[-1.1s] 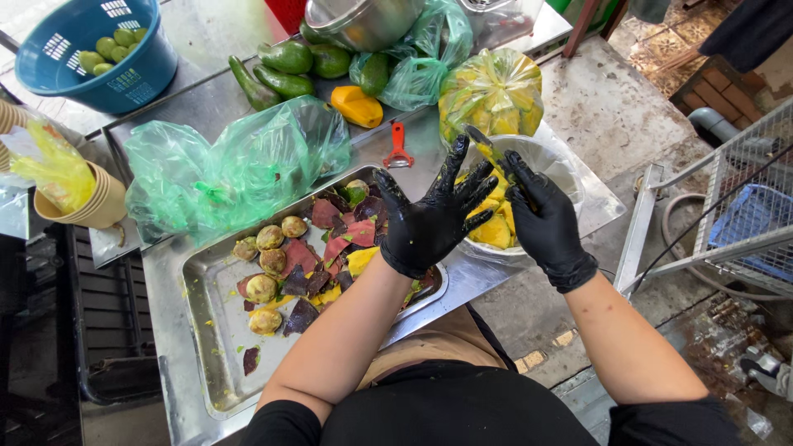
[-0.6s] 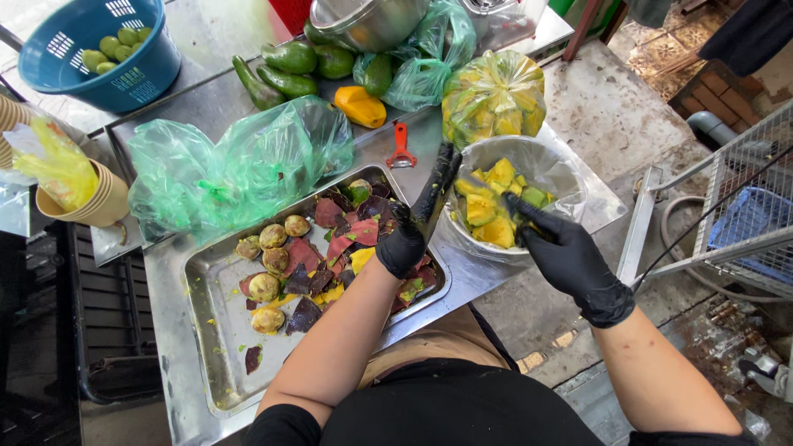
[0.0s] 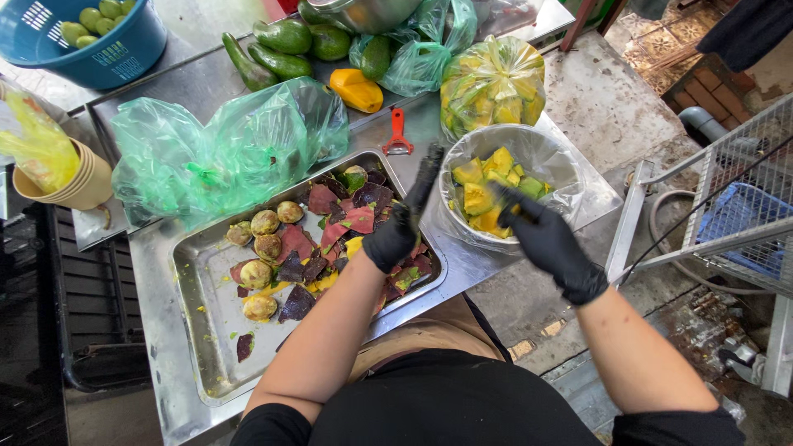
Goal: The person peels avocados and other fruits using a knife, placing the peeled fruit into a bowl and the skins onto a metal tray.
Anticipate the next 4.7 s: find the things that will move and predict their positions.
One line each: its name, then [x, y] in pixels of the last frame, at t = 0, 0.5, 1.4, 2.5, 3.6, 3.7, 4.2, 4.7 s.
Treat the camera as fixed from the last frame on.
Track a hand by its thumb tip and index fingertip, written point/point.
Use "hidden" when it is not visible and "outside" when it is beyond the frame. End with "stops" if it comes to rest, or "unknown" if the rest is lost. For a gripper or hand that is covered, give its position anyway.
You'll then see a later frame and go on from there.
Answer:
yellow-handled knife: [501, 201] [495, 177] [501, 154] [536, 180] [316, 245] [314, 268] [318, 282] [312, 277]
avocado piece: [354, 247] [354, 247] [354, 247] [370, 243] [336, 250] stops
left hand: [406, 207]/[442, 159] [373, 216]/[404, 176] [356, 216]/[385, 186] [335, 276]/[319, 233] [300, 247]/[319, 241] [295, 250]/[312, 242] [293, 250]/[310, 241] [309, 257]/[314, 248]
right hand: [507, 217]/[502, 189] [505, 183]/[496, 174] [512, 154]/[507, 150] [536, 204]/[538, 182] [330, 268]/[313, 244] [343, 276]/[326, 253] [346, 292]/[320, 268] [345, 288]/[321, 268]

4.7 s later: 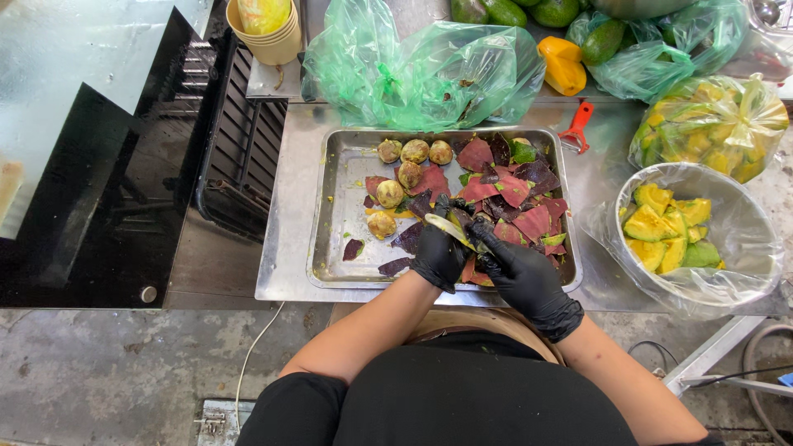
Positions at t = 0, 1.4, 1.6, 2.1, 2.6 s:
yellow-handled knife: [461, 237] [540, 245] [551, 256] [556, 280] [547, 251]
avocado piece: [458, 221] [435, 222] [544, 190] [712, 234] [712, 234]
left hand: [460, 216]/[465, 210] [447, 216]/[473, 196] [589, 185]/[613, 164] [531, 127]/[542, 156] [378, 230]/[372, 194]
right hand: [485, 264]/[478, 234] [547, 230]/[543, 259] [558, 239]/[552, 266] [555, 264]/[531, 265] [544, 253]/[519, 240]

